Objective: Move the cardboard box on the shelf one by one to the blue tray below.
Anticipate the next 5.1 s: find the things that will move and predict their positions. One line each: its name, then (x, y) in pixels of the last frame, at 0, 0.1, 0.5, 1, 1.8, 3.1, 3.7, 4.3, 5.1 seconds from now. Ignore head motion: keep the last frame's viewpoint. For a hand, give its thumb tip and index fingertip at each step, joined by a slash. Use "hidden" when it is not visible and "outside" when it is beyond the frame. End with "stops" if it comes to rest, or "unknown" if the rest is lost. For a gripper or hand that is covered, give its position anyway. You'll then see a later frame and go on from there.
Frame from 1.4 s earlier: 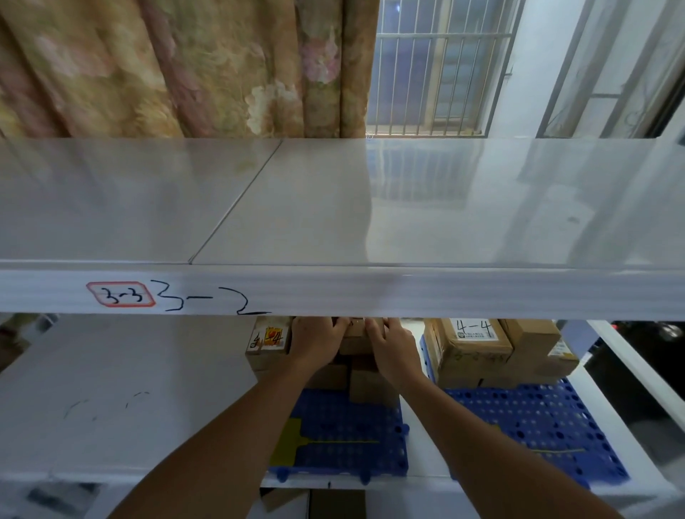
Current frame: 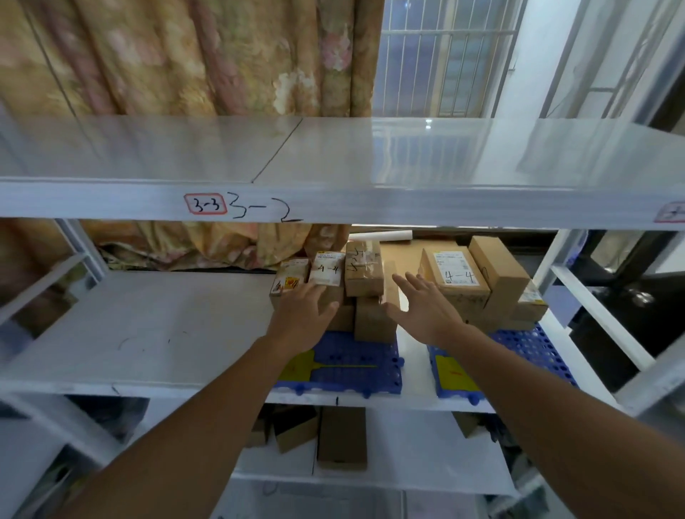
left hand: (335, 300)/(324, 284) (333, 309)/(320, 291) (302, 323)/(290, 308) (275, 294)/(261, 293) (282, 271)/(293, 280) (289, 274)/(292, 284) (298, 282)/(287, 268) (381, 309)/(369, 275) (487, 307)/(462, 284)
right hand: (385, 299)/(396, 270) (389, 309)/(399, 280) (388, 323)/(402, 297) (395, 294)/(404, 297) (395, 283)/(392, 291) (399, 288)/(405, 286) (391, 272)/(404, 269) (406, 312)/(418, 279) (552, 328)/(554, 299)

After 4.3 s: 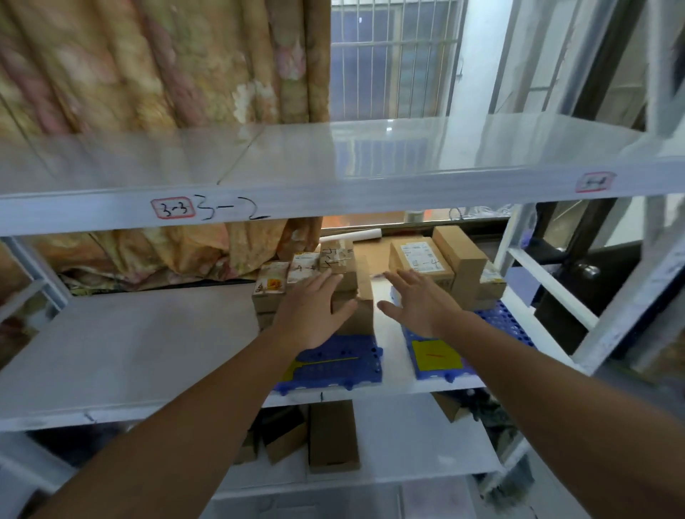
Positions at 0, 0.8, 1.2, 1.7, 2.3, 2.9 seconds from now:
left hand: (354, 299)/(340, 270) (452, 288)/(428, 271) (428, 257)/(395, 252) (434, 262)/(403, 269) (427, 267)/(412, 272) (427, 265)/(408, 270)
right hand: (378, 300)/(387, 269) (510, 300)/(510, 275) (512, 263)/(514, 258) (497, 267)/(500, 268) (493, 273)/(487, 267) (491, 271)/(489, 271)

